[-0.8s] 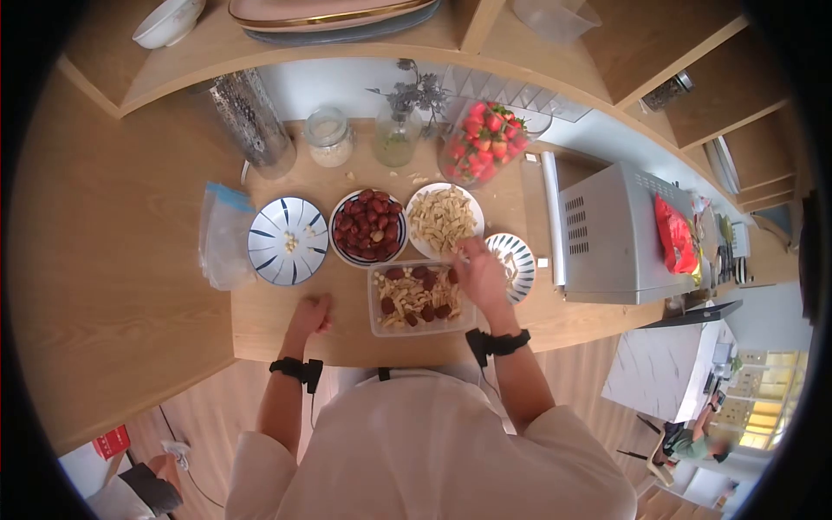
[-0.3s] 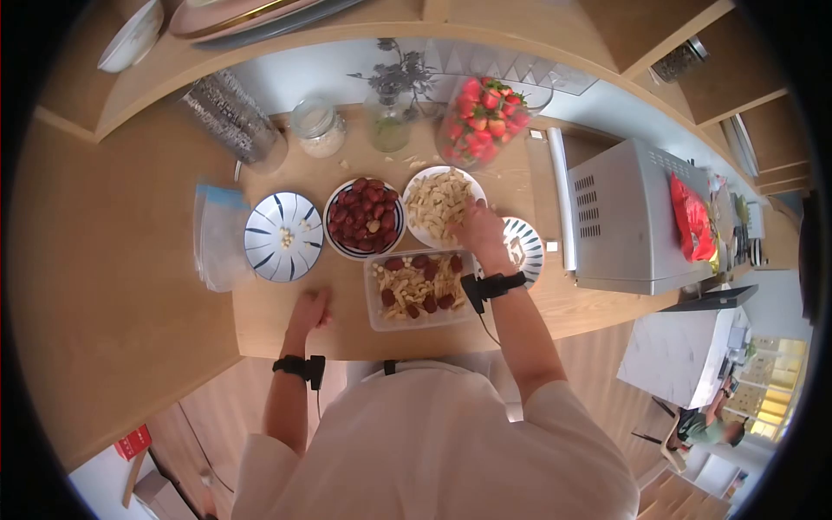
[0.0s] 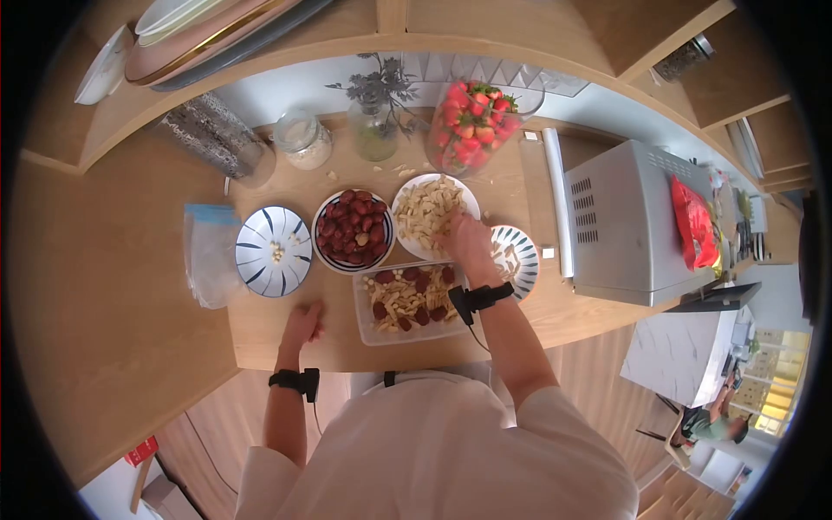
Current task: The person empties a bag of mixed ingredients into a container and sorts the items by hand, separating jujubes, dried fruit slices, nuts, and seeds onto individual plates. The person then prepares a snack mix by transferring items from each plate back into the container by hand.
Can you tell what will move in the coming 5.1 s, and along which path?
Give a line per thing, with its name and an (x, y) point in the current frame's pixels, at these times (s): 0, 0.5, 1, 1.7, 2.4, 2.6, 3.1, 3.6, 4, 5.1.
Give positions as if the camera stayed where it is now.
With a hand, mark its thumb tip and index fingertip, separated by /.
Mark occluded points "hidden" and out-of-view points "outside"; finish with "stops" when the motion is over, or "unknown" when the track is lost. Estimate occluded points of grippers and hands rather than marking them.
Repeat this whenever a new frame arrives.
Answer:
pale dried slice: hidden hidden (447, 211) (434, 265) (400, 304) hidden hidden hidden hidden hidden
pale dried slice: hidden hidden hidden hidden hidden hidden hidden (440, 222) (437, 259) hidden
right hand: (436, 238)/(454, 216) (440, 229)/(446, 218) (454, 215)/(458, 212) (448, 265)/(451, 260) (408, 309)/(408, 303) (429, 280)/(428, 276) (446, 230)/(451, 226) (442, 231)/(445, 226) (439, 253)/(440, 247) (439, 229)/(442, 216)

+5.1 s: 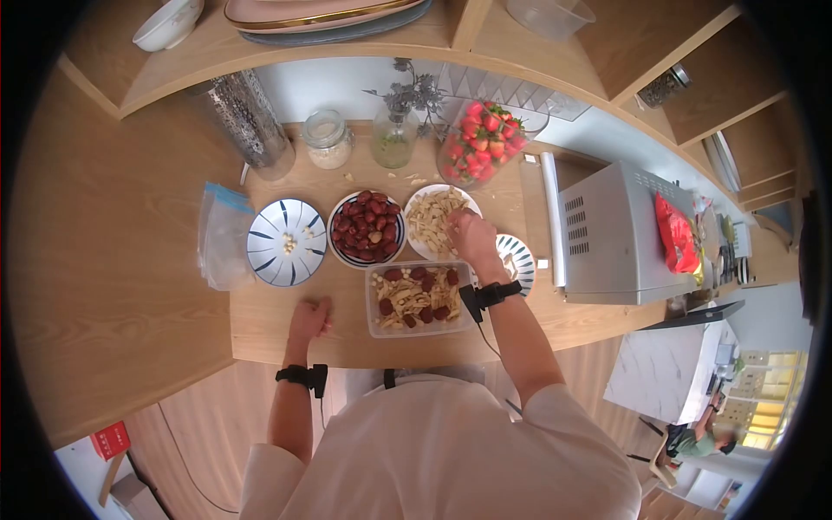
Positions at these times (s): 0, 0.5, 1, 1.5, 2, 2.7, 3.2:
pale dried slice: hidden hidden hidden (444, 228) (430, 285) hidden hidden
right hand: (448, 232)/(451, 221) (439, 236)/(448, 224) (442, 233)/(447, 227) (452, 233)/(451, 231) (438, 289)/(439, 283) (489, 285)/(501, 271) (488, 290)/(491, 282)

